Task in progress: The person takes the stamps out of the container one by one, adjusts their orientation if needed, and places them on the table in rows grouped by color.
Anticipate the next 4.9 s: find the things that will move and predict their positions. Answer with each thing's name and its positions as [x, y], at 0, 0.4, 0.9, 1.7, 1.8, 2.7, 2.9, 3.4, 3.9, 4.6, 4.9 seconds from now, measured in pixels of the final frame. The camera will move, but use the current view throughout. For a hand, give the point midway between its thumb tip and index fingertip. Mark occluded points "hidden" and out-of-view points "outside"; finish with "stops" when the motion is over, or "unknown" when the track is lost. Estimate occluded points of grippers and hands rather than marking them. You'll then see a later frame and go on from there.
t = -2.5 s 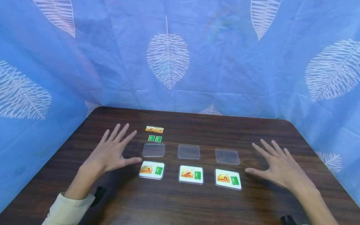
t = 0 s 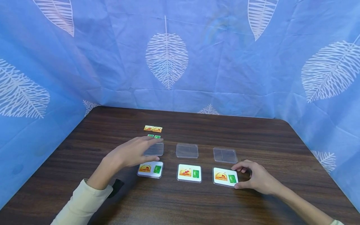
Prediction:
left hand: [164, 150] [172, 149] [181, 151] [194, 158] [195, 160] [210, 170] [211, 171] [218, 172] [224, 171] [225, 174] [225, 175]

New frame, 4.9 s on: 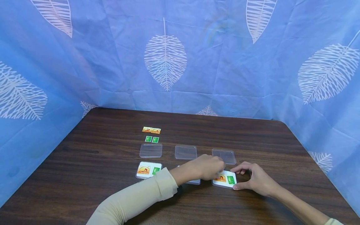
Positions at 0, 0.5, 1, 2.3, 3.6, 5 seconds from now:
orange and yellow illustrated stamp: [221, 178] [221, 178] [222, 178] [216, 165] [209, 161] [199, 160]
left hand: [223, 176] [224, 175] [224, 175] [220, 163] [214, 162] [204, 161]

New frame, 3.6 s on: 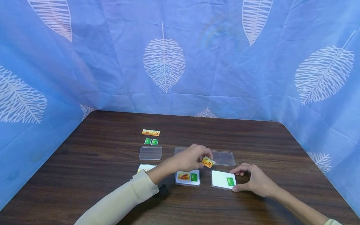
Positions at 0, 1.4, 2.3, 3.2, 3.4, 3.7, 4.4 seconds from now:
orange and yellow illustrated stamp: [208, 162] [198, 161] [190, 156] [182, 153] [181, 152] [177, 150] [167, 145]
left hand: [213, 163] [203, 162] [193, 156] [186, 152] [185, 152] [181, 150] [170, 145]

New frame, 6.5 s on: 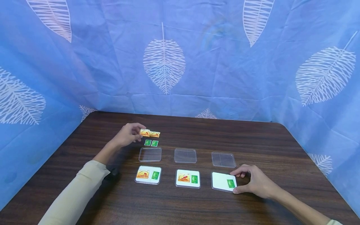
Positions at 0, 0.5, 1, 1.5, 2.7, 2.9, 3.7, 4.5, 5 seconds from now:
orange and yellow illustrated stamp: [145, 133] [142, 133] [139, 132] [138, 132] [137, 130] [137, 131] stops
left hand: [147, 133] [144, 132] [142, 131] [141, 130] [140, 130] [140, 131] [140, 131] [143, 132] [154, 136]

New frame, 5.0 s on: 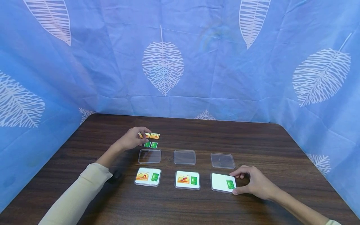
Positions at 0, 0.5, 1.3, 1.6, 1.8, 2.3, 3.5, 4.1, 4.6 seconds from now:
left hand: [153, 137] [161, 140] [173, 144] [177, 146] [180, 147] [187, 151] [203, 160] [207, 161] [210, 163]

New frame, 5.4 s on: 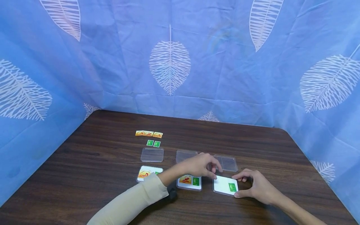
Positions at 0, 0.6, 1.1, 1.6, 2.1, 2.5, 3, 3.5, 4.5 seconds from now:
small green stamp: [232, 187] [232, 187] [232, 187] [232, 187] [232, 187] [233, 187] [235, 186] [231, 180] [223, 172]
left hand: [223, 176] [229, 182] [230, 184] [232, 185] [234, 187] [236, 186] [236, 186] [236, 179] [228, 172]

